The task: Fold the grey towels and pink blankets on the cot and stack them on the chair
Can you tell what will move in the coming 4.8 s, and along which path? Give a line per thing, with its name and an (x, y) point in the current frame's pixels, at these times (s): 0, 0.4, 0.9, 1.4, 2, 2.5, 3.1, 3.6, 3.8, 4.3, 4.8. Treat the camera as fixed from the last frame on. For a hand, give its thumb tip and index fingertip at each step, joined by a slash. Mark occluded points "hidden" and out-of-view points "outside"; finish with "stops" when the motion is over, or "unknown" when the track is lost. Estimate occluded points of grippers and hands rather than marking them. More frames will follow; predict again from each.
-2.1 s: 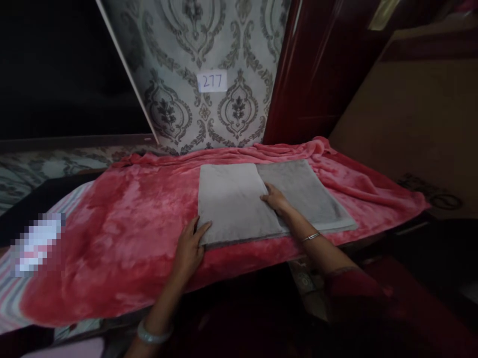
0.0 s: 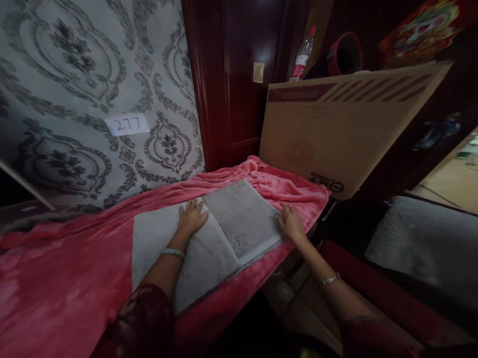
grey towel: (213, 236) (218, 233) (196, 255) (195, 249) (190, 253) (190, 252) (188, 253) (185, 258) stops
left hand: (206, 211)/(202, 203) (221, 238)/(216, 221) (190, 208)/(197, 212) (182, 217)/(181, 210) (165, 223)/(163, 228) (155, 231)/(155, 233) (153, 235)/(155, 234) (185, 225)/(187, 213) (187, 227)/(187, 215) (180, 223)/(173, 213) (184, 254)/(179, 236)
right hand: (275, 216)/(276, 204) (279, 219)/(279, 218) (208, 227)/(201, 218) (189, 282)/(179, 274) (165, 307)/(155, 303) (162, 313)/(153, 313) (184, 277)/(176, 253) (171, 293)/(157, 268) (172, 294)/(158, 270) (173, 298)/(159, 274) (191, 264)/(176, 259)

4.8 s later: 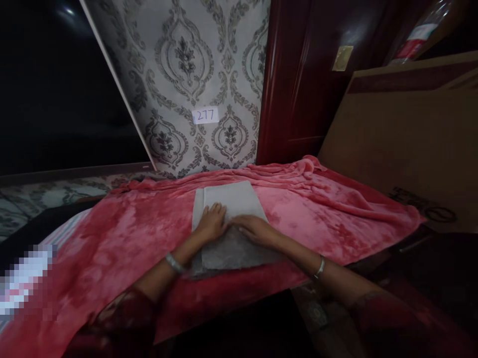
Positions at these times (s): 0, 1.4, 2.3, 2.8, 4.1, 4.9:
grey towel: (232, 225) (232, 225) (232, 225) (232, 225) (232, 226) (215, 229)
left hand: (230, 225)/(227, 210) (227, 262)/(233, 239) (215, 282)/(223, 254) (212, 278)/(223, 252) (201, 256)/(211, 245) unknown
right hand: (236, 233)/(225, 225) (209, 196)/(206, 186) (198, 219)/(190, 213) (200, 196)/(196, 186) (275, 248)/(261, 232) (238, 170)/(238, 179)

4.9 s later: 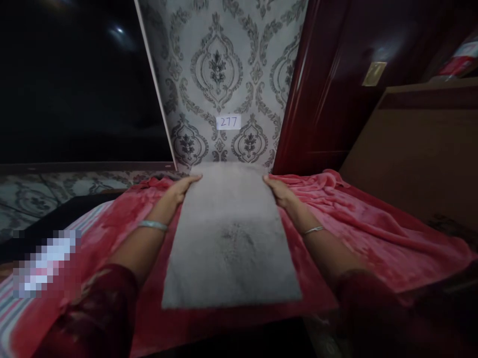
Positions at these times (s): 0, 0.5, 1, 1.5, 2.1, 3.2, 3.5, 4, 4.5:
grey towel: (231, 234) (231, 244) (231, 239) stops
right hand: (260, 176)/(259, 185) (254, 206)/(256, 202) (229, 230)/(217, 226) (216, 214)/(210, 204) (202, 220)/(196, 210) (223, 302)/(206, 272) (244, 228)/(236, 216) (266, 282)/(250, 261) (273, 234)/(271, 222)

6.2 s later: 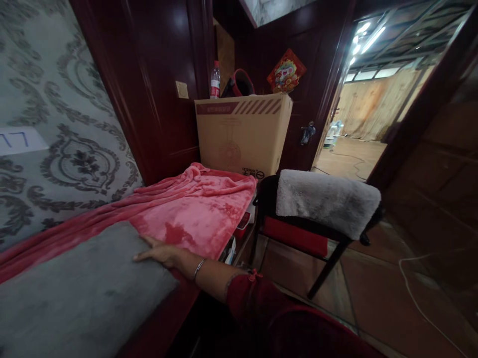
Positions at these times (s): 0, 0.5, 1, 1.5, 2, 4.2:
grey towel: (82, 296) (116, 257) (294, 174) (323, 186) (328, 185) (296, 198)
right hand: (121, 265)/(136, 237) (150, 223)/(160, 204) (331, 162)/(333, 141) (357, 180)/(360, 170) (366, 179)/(365, 173) (260, 212)/(251, 198)

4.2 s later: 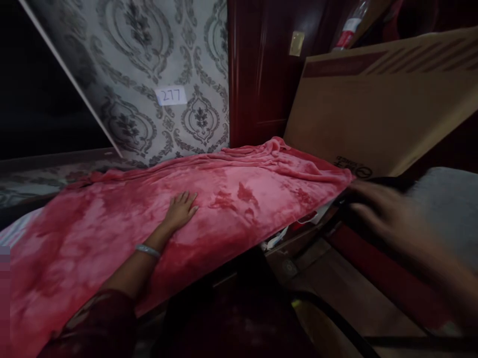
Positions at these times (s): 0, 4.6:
pink fleece blanket: (183, 221) (222, 186)
left hand: (196, 207)/(196, 195) (228, 183)/(228, 176)
right hand: (355, 206)/(347, 186) (270, 134)/(269, 134)

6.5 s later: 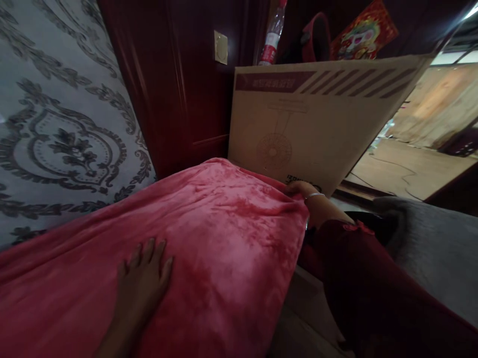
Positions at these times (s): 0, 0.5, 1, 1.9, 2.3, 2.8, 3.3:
pink fleece blanket: (161, 264) (156, 275) outside stops
left hand: (166, 258)/(162, 242) (165, 257)/(162, 242) (165, 258)/(162, 243) outside/(193, 309) outside outside outside
right hand: (282, 185)/(284, 187) (293, 182)/(300, 184) (259, 196)/(261, 190) (291, 253)/(290, 237) (296, 267)/(294, 268) (295, 274)/(299, 277) (298, 268)/(301, 264)

